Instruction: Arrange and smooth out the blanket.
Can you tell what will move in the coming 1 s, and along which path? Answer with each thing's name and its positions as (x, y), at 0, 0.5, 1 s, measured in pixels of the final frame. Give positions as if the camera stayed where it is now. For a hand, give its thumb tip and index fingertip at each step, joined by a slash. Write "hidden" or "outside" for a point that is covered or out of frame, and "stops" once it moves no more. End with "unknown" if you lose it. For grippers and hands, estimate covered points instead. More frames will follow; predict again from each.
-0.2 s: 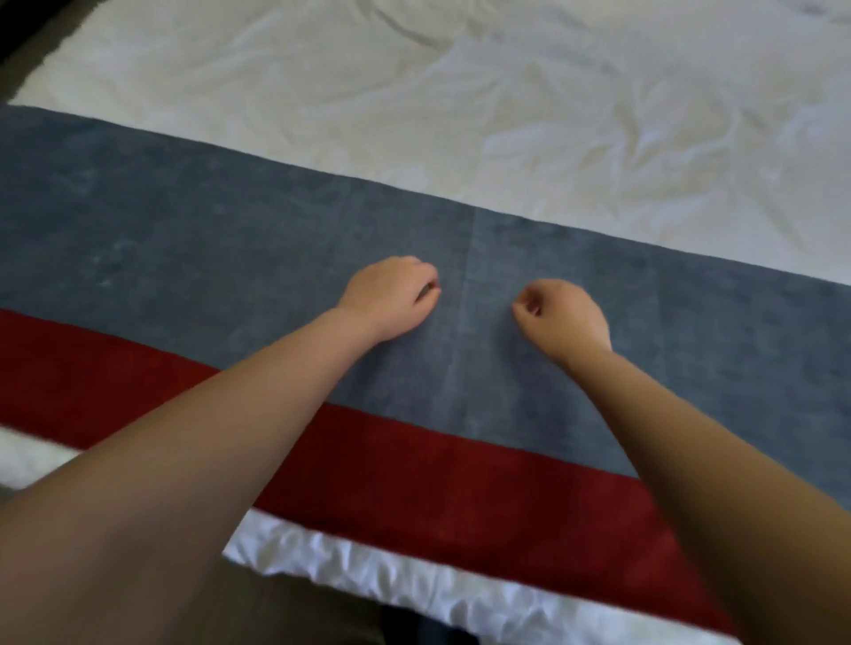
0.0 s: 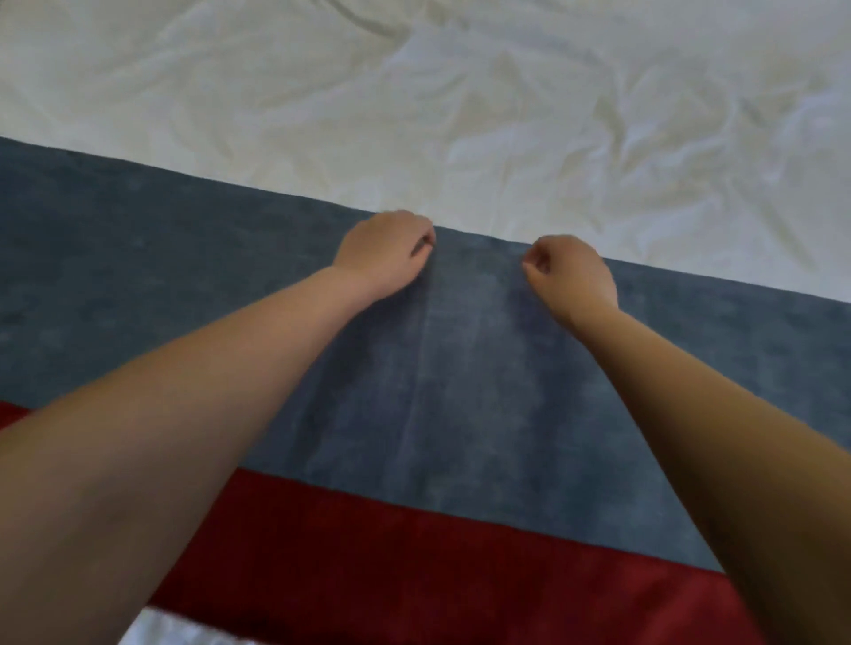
blue-gray blanket with red border: (419, 426) (413, 400) (417, 390)
left hand: (424, 241)/(428, 244) (451, 226)/(447, 230) (383, 215)/(382, 218)
right hand: (532, 259)/(526, 265) (520, 237)/(525, 248) (507, 229)/(512, 239)

